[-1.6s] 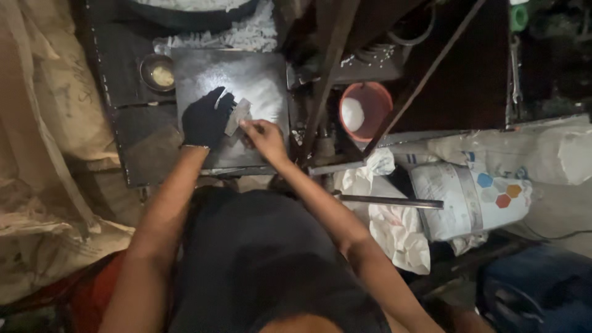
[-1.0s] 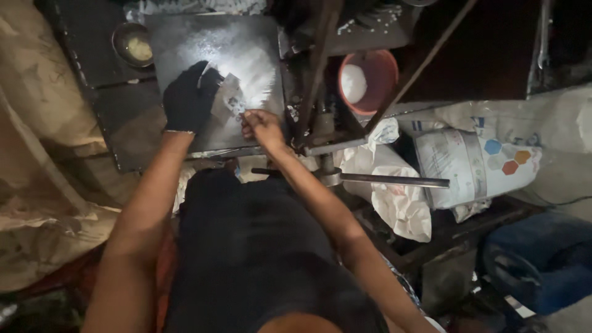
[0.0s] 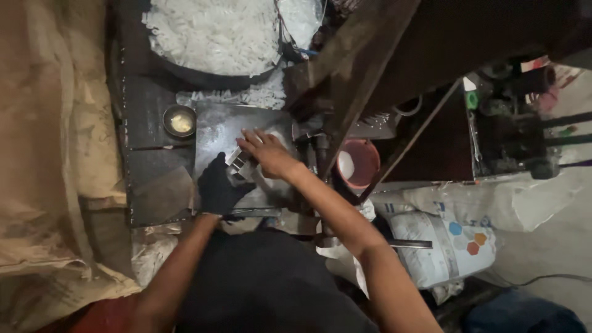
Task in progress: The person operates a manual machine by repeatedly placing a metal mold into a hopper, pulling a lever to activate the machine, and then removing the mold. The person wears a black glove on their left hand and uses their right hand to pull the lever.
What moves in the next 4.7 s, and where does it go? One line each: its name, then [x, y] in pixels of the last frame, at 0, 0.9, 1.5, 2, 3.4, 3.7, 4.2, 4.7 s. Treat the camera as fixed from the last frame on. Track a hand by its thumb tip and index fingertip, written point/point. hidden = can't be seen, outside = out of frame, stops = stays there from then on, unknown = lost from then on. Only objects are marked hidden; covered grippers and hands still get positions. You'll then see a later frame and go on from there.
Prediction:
metal mold block: [243, 161] [240, 171] [240, 171] [240, 171] [313, 125] [324, 130] [345, 138] [370, 148]
metal T-bar clamp handle: [333, 240] [333, 240] [333, 240] [333, 240] [333, 240] [333, 240] [333, 240] [335, 253]
left hand: [253, 186]/[223, 153] [293, 180]/[289, 172] [311, 162]/[302, 153] [238, 197]/[234, 186] [317, 139]/[304, 126] [309, 146]/[304, 137] [283, 166]/[281, 157] [254, 203]/[256, 200]
right hand: [265, 157]/[242, 137] [353, 187]/[354, 193] [352, 189]/[353, 190] [267, 180]/[289, 161] [354, 179]/[354, 184] [355, 188]/[354, 194] [359, 190]/[357, 194] [352, 240]/[354, 239]

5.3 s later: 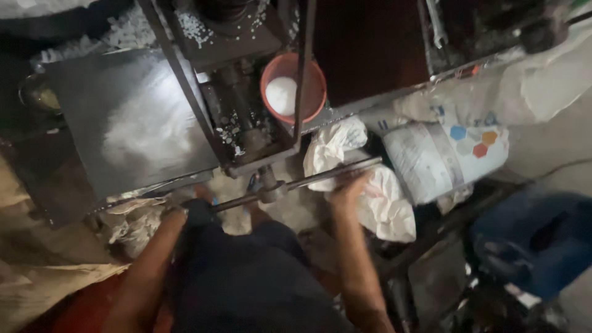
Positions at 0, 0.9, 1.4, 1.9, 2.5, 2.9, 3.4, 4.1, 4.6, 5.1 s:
short black control lever: outside outside outside hidden hidden hidden hidden [575, 16] [588, 31] hidden
left hand: [207, 214]/[203, 209] [211, 188]/[209, 171] [225, 119]/[232, 127] [224, 126]/[233, 128] [226, 122]/[235, 130] [225, 121]/[235, 126] [230, 119]/[236, 134] [231, 126]/[234, 123] [214, 199]/[208, 189] [211, 211]/[199, 199]
right hand: [372, 166]/[358, 157] [364, 123]/[366, 135] outside outside outside outside outside outside outside [528, 86]/[546, 75]

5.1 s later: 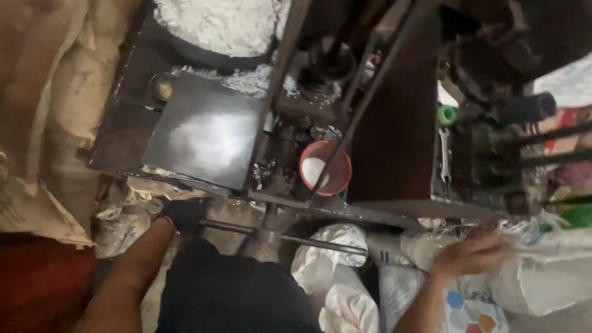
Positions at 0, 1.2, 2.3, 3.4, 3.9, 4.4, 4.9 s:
metal mold block: [270, 122] [270, 122] hidden [207, 116] [206, 118] [204, 114] [200, 112]
left hand: [202, 219]/[200, 206] [217, 176]/[228, 174] [277, 125]/[271, 112] [200, 135]/[192, 108] [202, 133]/[194, 106] [200, 127]/[193, 101] [202, 126]/[188, 104]
right hand: [499, 237]/[517, 237] [168, 210]/[170, 208] [305, 137]/[302, 135] [295, 117]/[294, 117] [294, 119]/[294, 119] [297, 139]/[303, 133] [322, 141]/[328, 138]

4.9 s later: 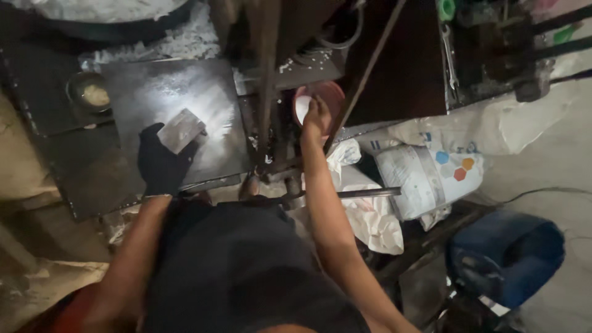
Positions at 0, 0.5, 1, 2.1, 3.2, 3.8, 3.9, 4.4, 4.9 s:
metal mold block: [181, 131] [173, 137] [187, 145] [198, 139] [198, 139] [194, 146] [197, 147] [208, 136] [215, 145]
left hand: [191, 144]/[161, 128] [148, 170]/[151, 167] [191, 197]/[183, 171] [241, 97]/[236, 89] [219, 114]/[211, 101] [190, 143]/[190, 127] [186, 128]/[197, 126] [220, 158]/[209, 107] [217, 156]/[217, 123]
right hand: [313, 95]/[317, 88] [171, 167]/[201, 124] [192, 177]/[216, 134] [283, 129]/[285, 124] [295, 141]/[296, 138] [290, 141]/[293, 136] [289, 141]/[291, 136] [285, 137]/[288, 132] [282, 146]/[286, 140]

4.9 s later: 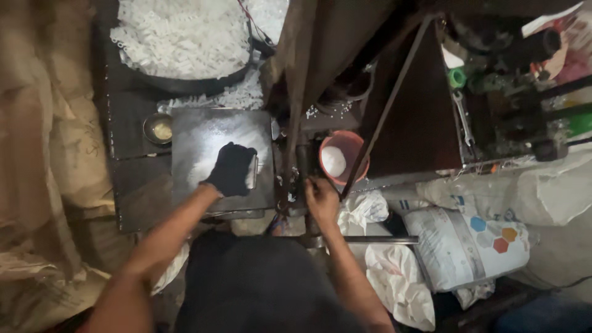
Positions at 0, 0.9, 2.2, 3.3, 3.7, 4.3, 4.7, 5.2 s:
metal mold block: [250, 172] [217, 172] [197, 163] [219, 168] [219, 168] [216, 164] [217, 156] [262, 121]
left hand: [248, 185]/[253, 156] [210, 152]/[207, 147] [208, 182]/[181, 153] [277, 143]/[271, 133] [271, 151]/[264, 139] [190, 177]/[188, 167] [224, 174]/[205, 151] [263, 139]/[253, 113]
right hand: [308, 181]/[311, 176] [230, 181]/[228, 183] [228, 164]/[200, 145] [314, 177]/[317, 176] [309, 180]/[311, 178] [226, 175]/[241, 159] [234, 170]/[236, 161] [315, 169]/[317, 166]

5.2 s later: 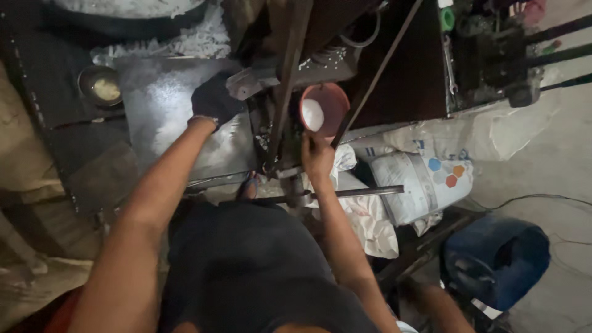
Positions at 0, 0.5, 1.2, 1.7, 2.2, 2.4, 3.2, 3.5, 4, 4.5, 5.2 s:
metal mold block: [246, 84] [258, 63] [255, 87] [277, 91] stops
metal T-bar clamp handle: [298, 198] [298, 198] [298, 198] [306, 205] [284, 197] [291, 198] [304, 198] [308, 197] [315, 195] [327, 202] [327, 202]
short black control lever: [566, 84] [566, 84] [566, 84] [566, 84] [566, 84] [566, 84] [566, 84] [566, 84] [566, 84] [566, 84] [528, 73]
left hand: [247, 105]/[231, 75] [262, 83]/[246, 71] [248, 105]/[247, 101] [207, 168]/[211, 167] [229, 217]/[220, 204] [241, 217]/[234, 206] [244, 197]/[242, 191] [249, 172]/[247, 166] [278, 131]/[282, 133] [281, 135]/[286, 135] [280, 137]/[285, 140]
right hand: [308, 134]/[309, 131] [308, 133]/[311, 130] [310, 139]/[313, 136] [345, 195]/[351, 187] [313, 192]/[306, 190] [360, 182]/[344, 182] [373, 152]/[370, 162] [369, 150]/[366, 158] [371, 152]/[368, 155] [587, 87]/outside [586, 15]/[584, 17]

